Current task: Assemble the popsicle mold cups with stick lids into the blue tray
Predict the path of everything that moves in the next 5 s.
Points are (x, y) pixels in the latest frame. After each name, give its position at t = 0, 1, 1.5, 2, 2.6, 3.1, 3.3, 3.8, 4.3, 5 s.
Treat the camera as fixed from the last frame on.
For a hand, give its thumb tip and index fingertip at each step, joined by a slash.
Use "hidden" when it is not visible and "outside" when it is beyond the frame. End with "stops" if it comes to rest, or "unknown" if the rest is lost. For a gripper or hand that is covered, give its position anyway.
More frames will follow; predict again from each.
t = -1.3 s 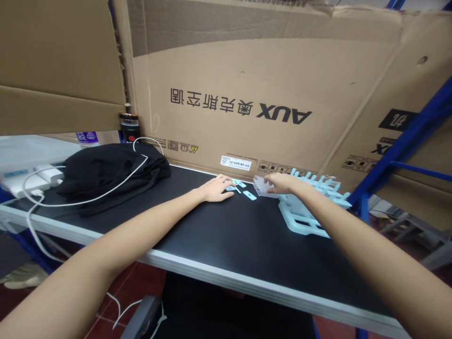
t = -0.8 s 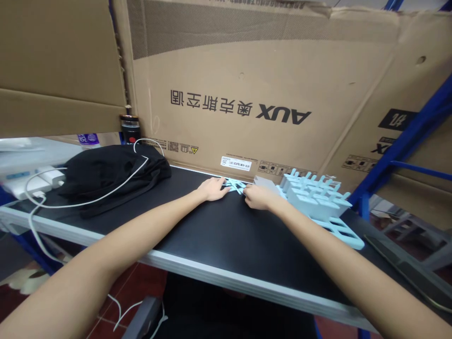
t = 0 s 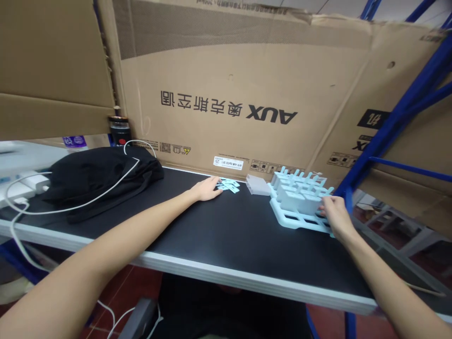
translucent popsicle mold cup: hidden (318, 207) (346, 194) (249, 171) (241, 176) (261, 199) (261, 199) (265, 202) (258, 197) (258, 195)
blue stick lid: hidden hidden (352, 183) (243, 169) (233, 188) hidden hidden hidden hidden hidden
left hand: (223, 190)/(222, 183) (222, 190)/(222, 184) (222, 190)/(222, 184) (223, 189)/(223, 178) (223, 190)/(222, 182) (217, 180)/(211, 181) (217, 180)/(215, 181) (223, 183)/(219, 179) stops

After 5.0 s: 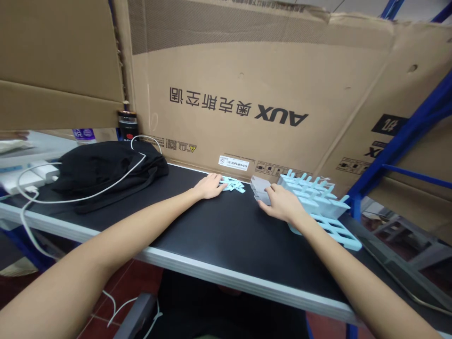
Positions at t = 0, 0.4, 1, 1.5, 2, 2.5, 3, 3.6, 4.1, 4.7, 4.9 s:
translucent popsicle mold cup: hidden hidden (329, 210) (298, 196) (274, 186) (254, 178) (250, 176) (271, 193) (269, 196) stops
blue stick lid: hidden hidden (333, 200) (311, 194) (283, 187) (245, 177) (228, 191) (228, 191) hidden hidden hidden
left hand: (228, 184)/(223, 182) (227, 184)/(223, 182) (228, 184)/(223, 182) (228, 185)/(223, 183) (227, 185)/(223, 183) (228, 185)/(224, 182) (227, 185)/(223, 183) (230, 188)/(228, 183) (231, 198)/(229, 197) stops

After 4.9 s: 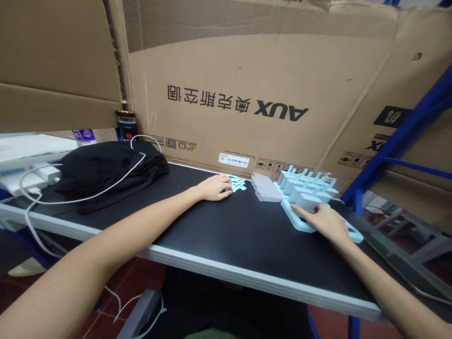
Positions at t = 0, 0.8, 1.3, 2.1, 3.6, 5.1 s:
translucent popsicle mold cup: (307, 203) (310, 204) (308, 203) (308, 203) (244, 171) (270, 202)
blue stick lid: (311, 197) (313, 196) (311, 195) (310, 195) (238, 184) (238, 184)
left hand: (232, 192)/(232, 194) (232, 191)/(232, 191) (227, 180)/(219, 178) (230, 187)/(227, 171) (226, 177)/(223, 172) (241, 204)/(246, 197)
right hand: (295, 204)/(309, 211) (296, 203)/(314, 213) (295, 203)/(315, 211) (295, 203)/(314, 210) (237, 175)/(249, 166) (306, 190)/(306, 182)

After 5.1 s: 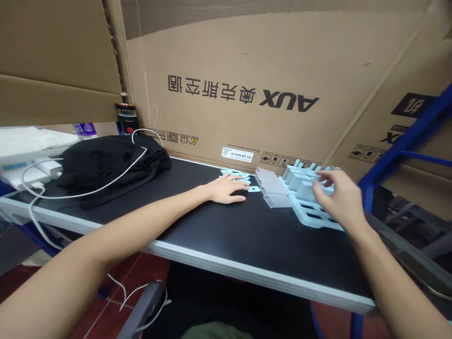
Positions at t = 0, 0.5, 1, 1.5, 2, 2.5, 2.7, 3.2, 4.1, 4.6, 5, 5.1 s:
translucent popsicle mold cup: hidden hidden (338, 194) (279, 169) (254, 167) (285, 195) (283, 195) (282, 201) stops
translucent popsicle mold cup: hidden hidden hidden hidden hidden hidden hidden (308, 191) (317, 192) (268, 168) (258, 165) (257, 166)
blue stick lid: hidden hidden (345, 186) (272, 162) (243, 190) (239, 195) (241, 196) (243, 190) hidden hidden hidden hidden
blue stick lid: hidden hidden hidden hidden hidden hidden hidden (311, 183) (322, 182) (261, 164) (252, 164) (250, 165)
left hand: (245, 200)/(250, 192) (246, 203)/(249, 197) (245, 199)/(246, 195) (241, 182)/(236, 181) (231, 174)/(224, 174) (241, 198)/(241, 197) (239, 197)/(241, 199) (240, 189)/(241, 184) (244, 186)/(236, 173) (232, 173)/(221, 173) stops

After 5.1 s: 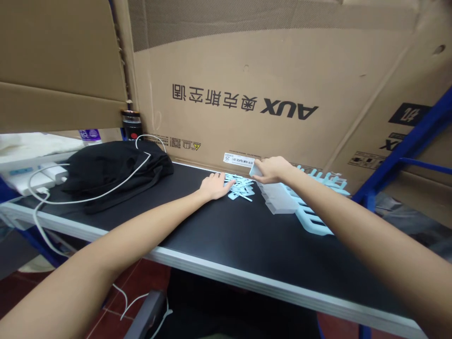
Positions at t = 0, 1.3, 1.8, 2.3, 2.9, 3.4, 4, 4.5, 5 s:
translucent popsicle mold cup: (258, 171) (209, 175) (214, 175) (212, 171) stops
translucent popsicle mold cup: hidden hidden (335, 197) (339, 199) (340, 199) (348, 197) (359, 193) (362, 181) (258, 178)
blue stick lid: hidden hidden (340, 188) (344, 191) (345, 190) (355, 189) (371, 187) (368, 172) (253, 179)
left hand: (236, 180)/(225, 179) (208, 169)/(206, 170) (212, 178)/(212, 173) (208, 176)/(212, 169) (221, 180)/(223, 175) (236, 199)/(243, 188) (247, 191)/(247, 186) (237, 180)/(234, 180) (224, 183)/(223, 182)

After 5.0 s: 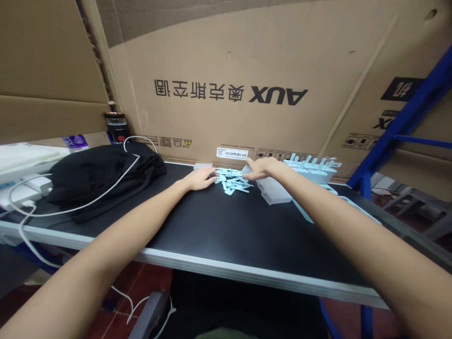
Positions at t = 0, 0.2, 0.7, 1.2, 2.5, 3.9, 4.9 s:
translucent popsicle mold cup: (249, 169) (245, 171) (225, 170) (204, 171) (204, 172) (200, 171) hidden
translucent popsicle mold cup: hidden hidden hidden (317, 180) hidden (243, 168) (194, 184)
blue stick lid: hidden hidden hidden (321, 171) hidden (237, 174) hidden
left hand: (218, 178)/(217, 177) (219, 178)/(217, 177) (196, 163)/(196, 163) (205, 175)/(201, 170) (205, 177)/(205, 169) (202, 176)/(201, 166) unknown
right hand: (242, 177)/(247, 165) (238, 177)/(245, 168) (225, 162)/(226, 163) unknown

